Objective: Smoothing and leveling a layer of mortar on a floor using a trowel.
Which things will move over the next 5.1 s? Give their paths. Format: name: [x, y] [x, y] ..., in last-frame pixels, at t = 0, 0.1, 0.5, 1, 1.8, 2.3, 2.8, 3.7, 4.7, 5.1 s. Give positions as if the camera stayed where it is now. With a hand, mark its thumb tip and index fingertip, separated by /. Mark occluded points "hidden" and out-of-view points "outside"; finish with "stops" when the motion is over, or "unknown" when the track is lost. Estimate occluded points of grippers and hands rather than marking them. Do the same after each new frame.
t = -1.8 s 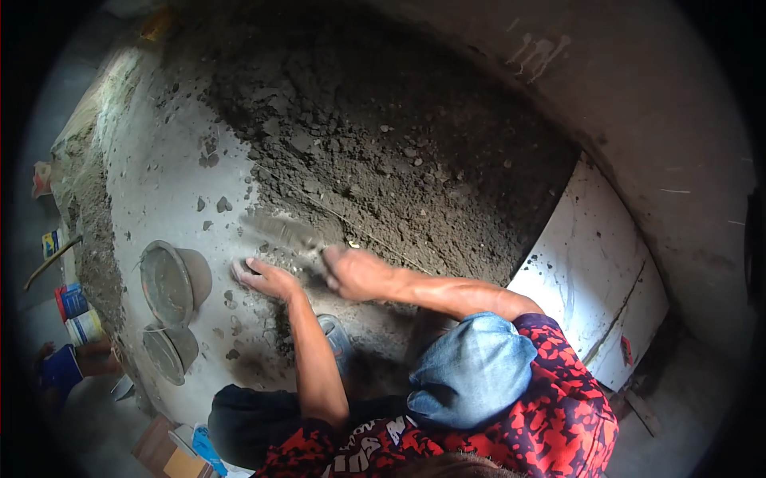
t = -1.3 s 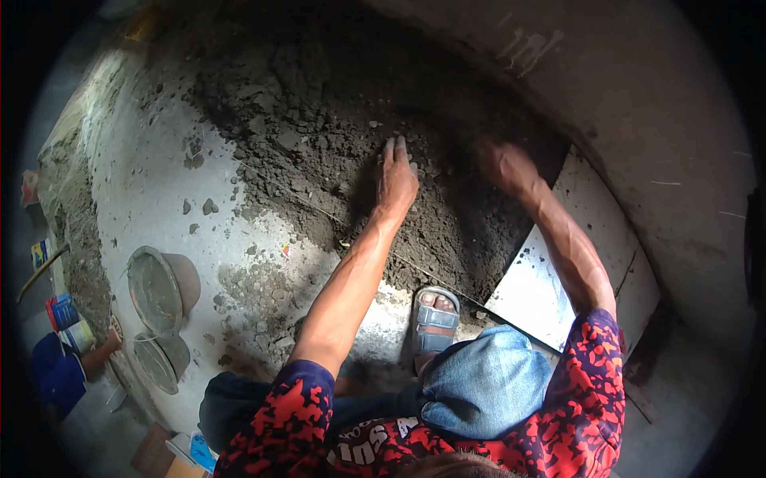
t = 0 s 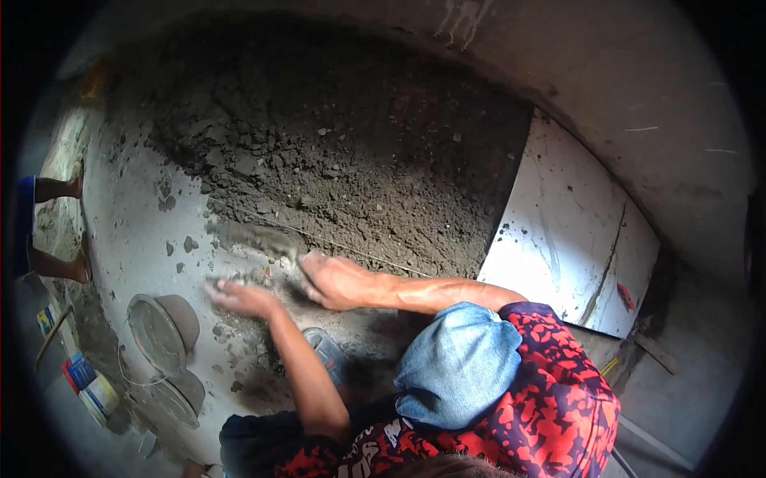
pointed trowel with wooden handle: [275, 243] [301, 198] [461, 103] [314, 162] [503, 136] [325, 91] [455, 130] [355, 152] [367, 211] [335, 221]
left hand: [216, 279]/[210, 276] [213, 288]/[199, 293] [314, 204]/[305, 187] [393, 294]/[399, 285] [284, 421]/[262, 378] [277, 434]/[249, 397] [269, 425]/[248, 385] [362, 388]/[350, 367] [340, 451]/[341, 424] [347, 451]/[347, 428]
right hand: [311, 282]/[310, 264] [334, 246]/[334, 234] [462, 135]/[469, 119] [351, 206]/[348, 188] [502, 138]/[493, 146] [323, 94]/[318, 106] [455, 126]/[451, 135] [380, 190]/[386, 176] [377, 238]/[392, 245] [354, 249]/[370, 251]

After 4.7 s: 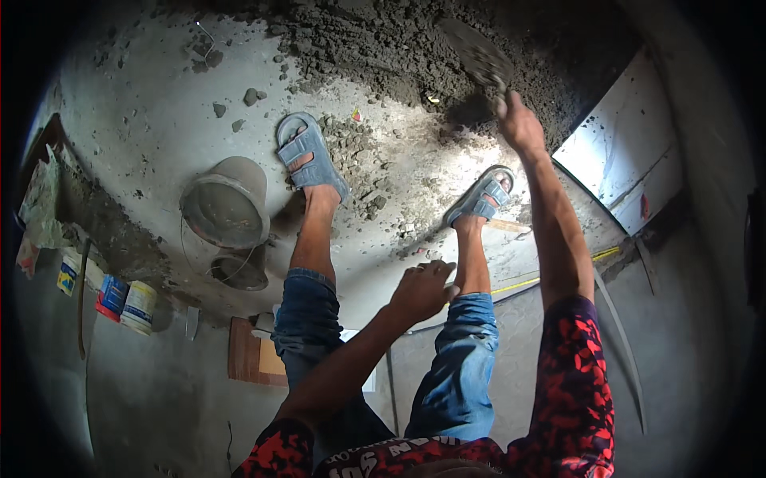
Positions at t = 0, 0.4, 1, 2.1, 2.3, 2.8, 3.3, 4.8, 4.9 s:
pointed trowel with wooden handle: [485, 66] [451, 67] [486, 26] outside outside hidden hidden outside outside
left hand: [456, 288]/[451, 262] [459, 287]/[453, 265] [456, 283]/[452, 252] [292, 195]/[288, 147] [248, 190]/[251, 151] [195, 194]/[203, 162] [154, 162]/[168, 132] [227, 208]/[235, 183] [228, 210]/[236, 187]
right hand: [496, 95]/[502, 101] [472, 100]/[480, 102] [468, 53]/[482, 56] outside outside unknown

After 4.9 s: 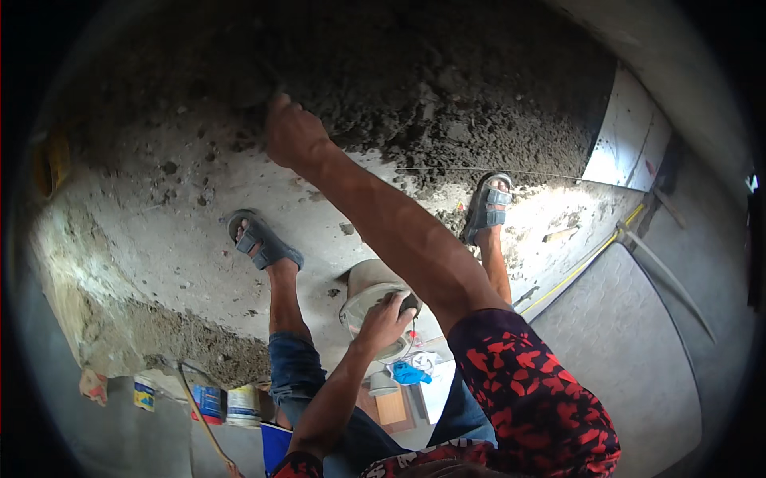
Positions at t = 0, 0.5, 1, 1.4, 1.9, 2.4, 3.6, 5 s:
pointed trowel with wooden handle: [273, 81] [461, 84] [288, 87] [451, 78] [380, 103] [173, 105] [346, 80] [370, 100]
left hand: [412, 308]/[404, 289] [415, 308]/[408, 283] [401, 303]/[393, 279] [404, 301]/[396, 279] [411, 306]/[402, 283] [389, 299]/[388, 283] [410, 306]/[401, 279] [410, 303]/[403, 281]
right hand: [282, 123]/[291, 105] [453, 107]/[460, 96] [284, 132]/[302, 105] [430, 101]/[445, 92] [357, 154]/[367, 141] [191, 153]/[197, 125] [332, 112]/[344, 90] [361, 138]/[370, 119]

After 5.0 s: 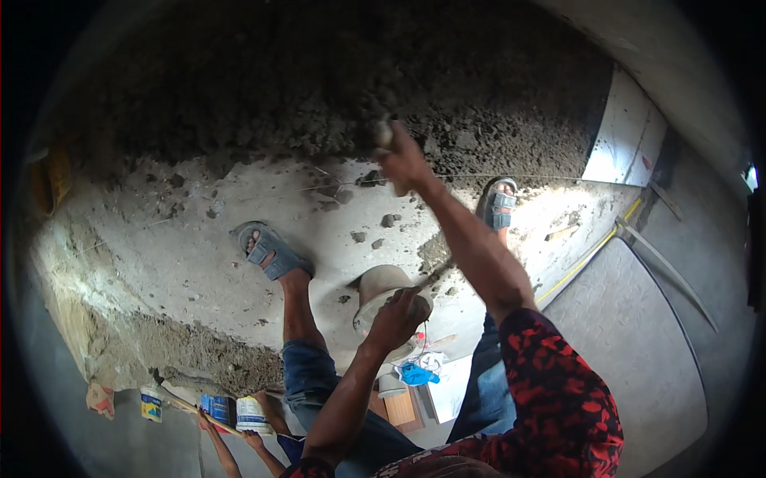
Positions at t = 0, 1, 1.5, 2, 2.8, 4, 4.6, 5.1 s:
pointed trowel with wooden handle: [381, 110] [260, 86] [505, 92] [347, 99] [463, 142] hidden [308, 158] [347, 141]
left hand: [427, 307]/[418, 286] [421, 311]/[411, 283] [425, 306]/[417, 280] [424, 310]/[415, 285] [433, 317]/[426, 302] [436, 321]/[426, 306] [447, 311]/[437, 294] [447, 309]/[438, 294]
right hand: [374, 148]/[381, 129] [260, 120]/[265, 92] [495, 114]/[509, 106] [343, 142]/[362, 116] [433, 180]/[446, 170] [246, 98]/[248, 68] [345, 163]/[342, 145] [386, 143]/[374, 129]

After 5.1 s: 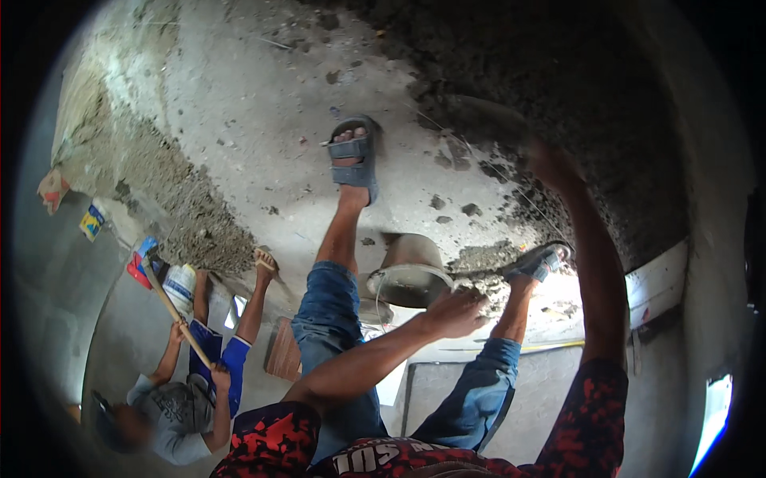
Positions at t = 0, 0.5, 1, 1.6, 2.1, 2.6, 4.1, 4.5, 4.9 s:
pointed trowel with wooden handle: [500, 125] [526, 59] [472, 10] [430, 67] [421, 44] [402, 25] [519, 141] [494, 28] [534, 91]
left hand: [484, 317]/[481, 299] [486, 323]/[485, 304] [495, 319]/[495, 298] [507, 319]/[505, 299] [503, 316]/[500, 297] [507, 318]/[507, 297] [498, 314]/[497, 294] [492, 314]/[490, 293] [489, 315]/[486, 295]
right hand: [530, 155]/[527, 136] [531, 117]/[535, 94] [475, 64]/[480, 47] [455, 91]/[458, 72] [467, 68]/[468, 51] [411, 46]/[421, 29] [542, 163]/[554, 163] [526, 63]/[535, 53] [556, 140]/[557, 127]

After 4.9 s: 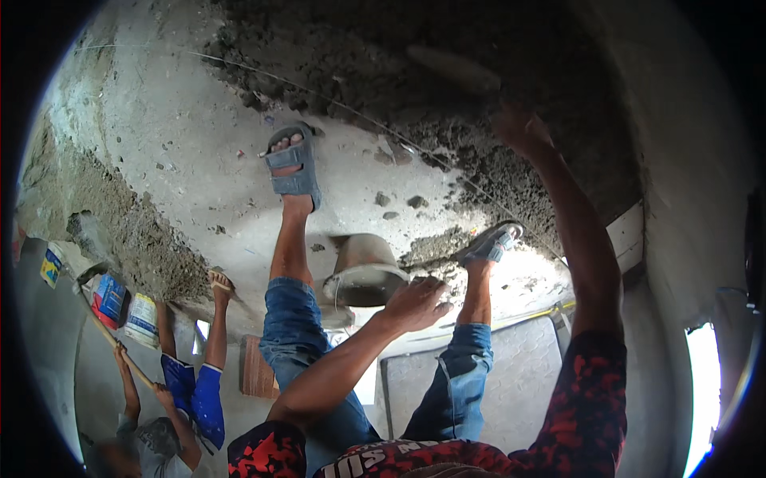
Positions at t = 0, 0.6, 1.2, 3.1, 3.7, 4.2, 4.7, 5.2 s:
pointed trowel with wooden handle: [470, 78] [467, 107] [485, 155] [451, 75] [566, 232] [561, 257] [542, 307] [554, 269]
left hand: [449, 304]/[443, 285] [444, 310]/[439, 292] [437, 308]/[433, 290] [429, 290]/[422, 272] [374, 249]/[376, 237] [493, 305]/[488, 285] [497, 328]/[492, 316] [483, 352]/[477, 340]
right hand: [497, 124]/[497, 110] [489, 152]/[488, 140] [513, 176]/[516, 184] [455, 122]/[466, 109] [548, 252]/[553, 252] [544, 280]/[549, 275] [530, 321]/[531, 320] [541, 293]/[546, 287]

